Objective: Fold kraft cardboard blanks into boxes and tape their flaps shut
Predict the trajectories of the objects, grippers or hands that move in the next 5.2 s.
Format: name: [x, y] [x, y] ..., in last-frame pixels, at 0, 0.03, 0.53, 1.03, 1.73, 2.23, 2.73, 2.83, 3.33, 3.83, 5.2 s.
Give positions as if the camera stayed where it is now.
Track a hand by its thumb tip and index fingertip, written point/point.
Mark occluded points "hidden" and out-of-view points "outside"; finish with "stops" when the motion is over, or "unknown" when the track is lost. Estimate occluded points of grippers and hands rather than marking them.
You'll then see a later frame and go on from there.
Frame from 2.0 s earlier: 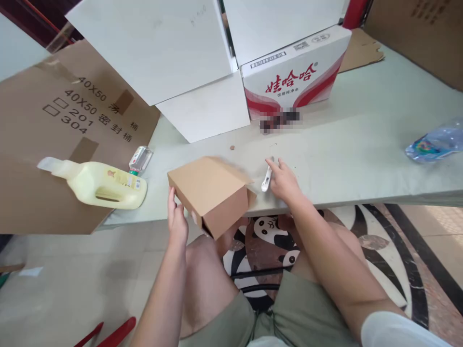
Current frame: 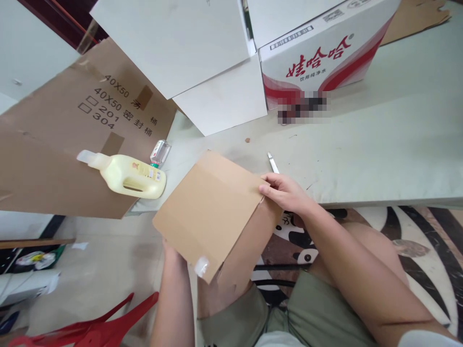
kraft cardboard box: [217, 217] [218, 217] [213, 212] [372, 171] hidden hidden hidden hidden hidden hidden hidden
kraft cardboard box: hidden hidden hidden [170, 115] [170, 115] [170, 115] [170, 115] [171, 120] [180, 133] [242, 174] [255, 168]
left hand: [174, 214]/[181, 212] [174, 214]/[181, 212] [157, 224]/[170, 210] [204, 201]/[210, 199] [233, 191]/[233, 183] [230, 197]/[231, 187] [204, 171]/[214, 179] [200, 171]/[208, 180] [164, 180]/[170, 181] [154, 187]/[176, 172] [207, 178]/[209, 162]
right hand: [256, 187]/[257, 192] [255, 187]/[257, 191] [257, 186]/[265, 192] outside [336, 127]/[339, 122] [256, 167]/[259, 159] [171, 143]/[167, 140] [156, 136]/[154, 132] [158, 148]/[164, 150] [235, 165]/[235, 160] [265, 161]/[276, 135]

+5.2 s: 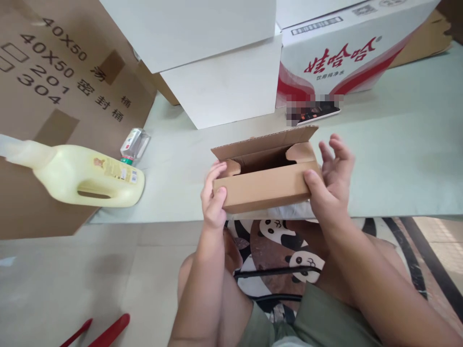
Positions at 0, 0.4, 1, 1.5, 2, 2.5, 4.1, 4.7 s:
kraft cardboard box: [266, 173] [269, 178] [242, 155] [267, 162] [244, 179] [245, 180] [246, 177] [233, 168]
white utility knife: [296, 181] [296, 181] [296, 181] [296, 181] [296, 181] [299, 173] [364, 197] [282, 197]
left hand: [223, 190]/[223, 167] [225, 192]/[221, 164] [191, 177]/[203, 169] [257, 202]/[253, 213] [217, 185]/[221, 164] [222, 184]/[228, 166] [222, 183]/[228, 165] [185, 172]/[196, 167]
right hand: [307, 172]/[323, 139] [305, 176]/[304, 149] [289, 183]/[272, 162] [305, 177]/[297, 164] [275, 199]/[261, 181] [299, 180]/[300, 166] [329, 181]/[304, 187] [297, 171]/[289, 156]

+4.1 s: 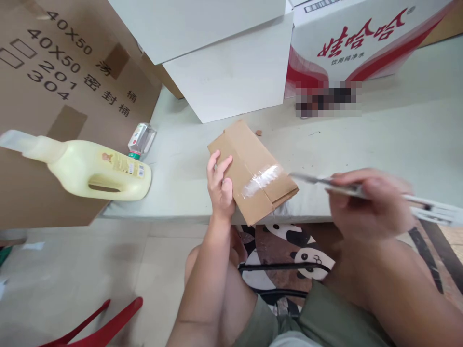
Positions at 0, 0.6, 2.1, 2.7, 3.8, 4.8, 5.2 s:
kraft cardboard box: [251, 172] [235, 163] [246, 161] [245, 162] [249, 158] [254, 166] [252, 166]
white utility knife: [383, 197] [288, 191] stops
left hand: [225, 179]/[232, 159] [188, 166]/[200, 161] [208, 164]/[209, 160] [208, 162]/[208, 157] [216, 174]/[222, 174] [252, 189]/[257, 164] [239, 185]/[247, 164]
right hand: [342, 178]/[313, 184] [305, 167]/[297, 151] [320, 121]/[324, 105] [291, 159]/[290, 154] [303, 183]/[282, 159] [270, 201]/[268, 168] [301, 173]/[290, 162]

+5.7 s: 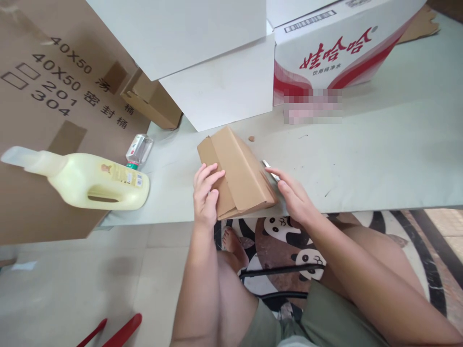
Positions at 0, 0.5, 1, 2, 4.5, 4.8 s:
kraft cardboard box: [236, 173] [236, 161] [248, 163] [243, 159] [217, 176] [226, 188]
left hand: [215, 187]/[223, 174] [206, 182]/[212, 179] [233, 197]/[230, 177] [209, 183]/[197, 173] [181, 176]/[189, 184] [186, 183]/[193, 184]
right hand: [276, 182]/[262, 172] [266, 194]/[261, 169] [272, 195]/[263, 176] [261, 193]/[260, 180] [283, 178]/[285, 164] [284, 184]/[308, 164]

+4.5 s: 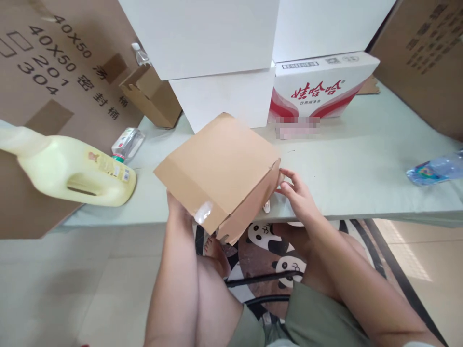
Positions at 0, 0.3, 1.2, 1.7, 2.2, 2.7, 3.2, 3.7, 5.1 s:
kraft cardboard box: [219, 175] [226, 187] outside hidden hidden hidden hidden hidden hidden
kraft cardboard box: [152, 96] [152, 96] [152, 96] [152, 96] [152, 96] [154, 97] [225, 178] [236, 181] [242, 183]
left hand: [182, 172]/[189, 181] [187, 179]/[193, 182] [192, 179]/[204, 180] [179, 176]/[189, 178] [148, 184]/[154, 185] [145, 182]/[151, 183] [135, 184]/[150, 173] [170, 173]/[181, 169] [185, 177]/[207, 175]
right hand: [278, 182]/[278, 171] [279, 186]/[297, 172] [433, 104]/[452, 104] [301, 148]/[302, 145] [169, 140]/[168, 135] [141, 117]/[144, 117] unknown

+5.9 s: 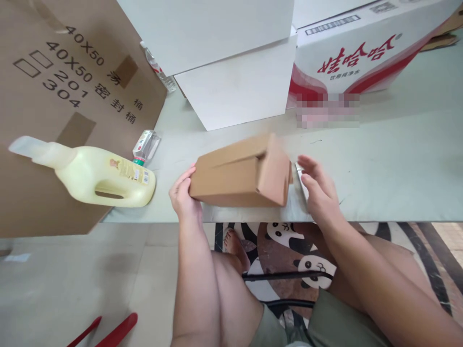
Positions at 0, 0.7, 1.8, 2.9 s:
kraft cardboard box: [242, 173] [265, 164] [247, 183] [261, 183]
white utility knife: [301, 180] hidden [327, 178] [311, 213]
left hand: [190, 179]/[195, 170] [249, 190]/[251, 208] [226, 176]/[231, 164] [247, 182]/[252, 167]
right hand: [301, 176]/[295, 158] [292, 195]/[281, 183] [323, 169]/[307, 160] [289, 197]/[282, 200]

